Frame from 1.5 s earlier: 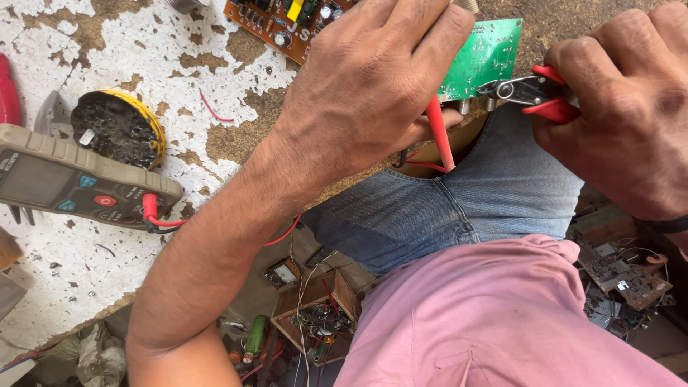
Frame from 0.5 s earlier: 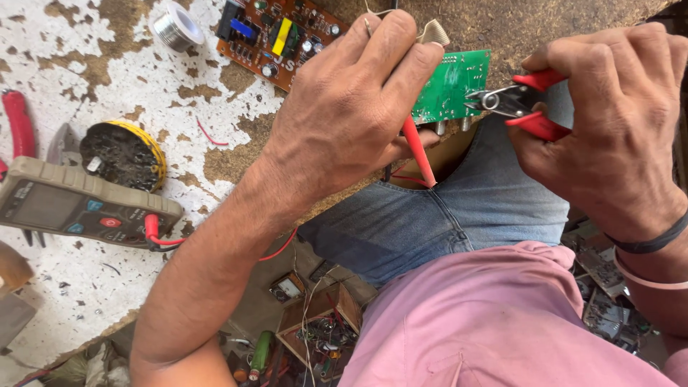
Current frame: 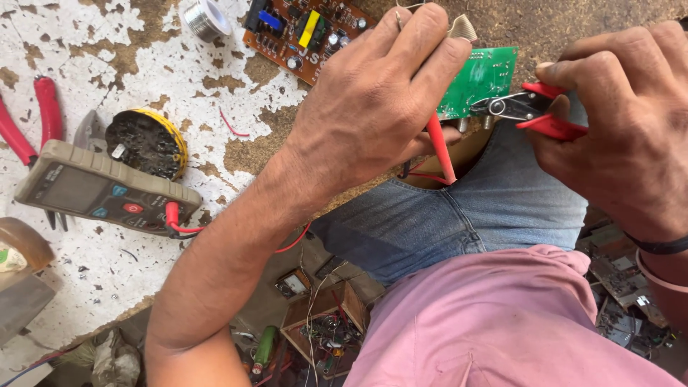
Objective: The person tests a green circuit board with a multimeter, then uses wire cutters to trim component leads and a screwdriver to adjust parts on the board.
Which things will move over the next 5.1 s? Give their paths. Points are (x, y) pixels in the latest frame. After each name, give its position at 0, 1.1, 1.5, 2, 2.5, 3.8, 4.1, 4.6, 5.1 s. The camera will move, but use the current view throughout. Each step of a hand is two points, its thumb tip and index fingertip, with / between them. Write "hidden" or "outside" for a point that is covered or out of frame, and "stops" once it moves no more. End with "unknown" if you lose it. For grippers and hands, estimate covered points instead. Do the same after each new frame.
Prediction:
red-handled wire cutters: (529, 108) outside outside outside outside outside hidden hidden hidden
green circuit board with three knobs: (476, 84) (473, 98) (471, 99) (477, 92) (472, 92) (467, 105) (485, 93) (468, 100) (488, 104)
red multimeter probe: (437, 138) (431, 147) (432, 150) (443, 136) (442, 134) (438, 148) (464, 139) (453, 140) (462, 146)
left hand: (448, 140)/(460, 41) (449, 153)/(456, 53) (453, 164)/(449, 57) (462, 156)/(452, 52) (458, 157)/(449, 56) (450, 153)/(440, 70) (442, 124)/(453, 66) (429, 103)/(439, 57) (444, 111)/(462, 60)
right hand: (561, 106)/(556, 93) outside outside unknown

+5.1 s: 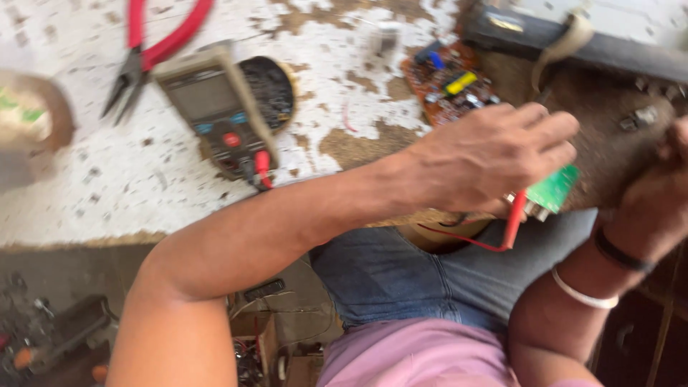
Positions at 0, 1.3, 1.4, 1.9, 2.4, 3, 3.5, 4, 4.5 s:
green circuit board with three knobs: (553, 188) (574, 179) (573, 178) (581, 184) (579, 184) (620, 183) (620, 183) (592, 185) (570, 183)
red multimeter probe: (517, 211) (524, 200) (526, 200) (524, 209) (521, 217) (542, 202) (523, 201) (500, 220) (481, 225)
blue tweezers: hidden hidden hidden hidden hidden hidden hidden (664, 232) (608, 247)
left hand: (511, 180)/(551, 148) (521, 201)/(568, 143) (520, 200)/(568, 143) (520, 212)/(583, 149) (550, 237)/(582, 152) (556, 250)/(617, 146) (562, 177)/(610, 151) (560, 215)/(609, 161) (537, 210)/(606, 159)
right hand: (673, 97)/outside (577, 195)/(592, 181) (581, 192)/(589, 183) (636, 198)/(617, 219) (638, 183)/(632, 203) (634, 188)/(637, 198) (623, 195)/(635, 197) (607, 213)/(627, 206) (564, 210)/(580, 202)

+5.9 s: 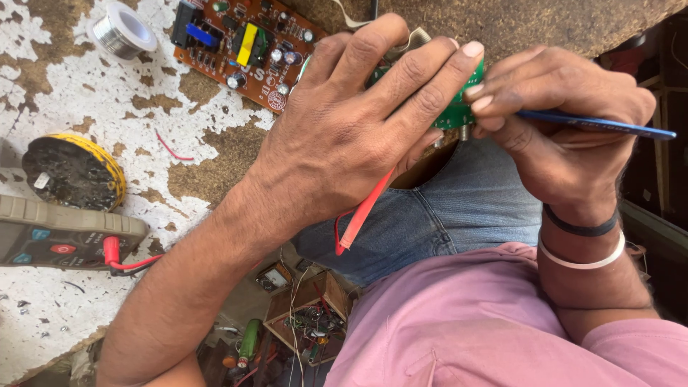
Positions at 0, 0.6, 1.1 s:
green circuit board with three knobs: (454, 102) (465, 96) (464, 90)
red multimeter probe: (370, 199) (383, 199) (397, 216)
blue tweezers: (578, 121) (593, 98) (586, 130)
left hand: (436, 132)/(461, 52) (449, 147)/(449, 79) (426, 141)/(435, 113)
right hand: (471, 114)/(486, 101) (536, 120)/(536, 86) (499, 152)/(509, 114)

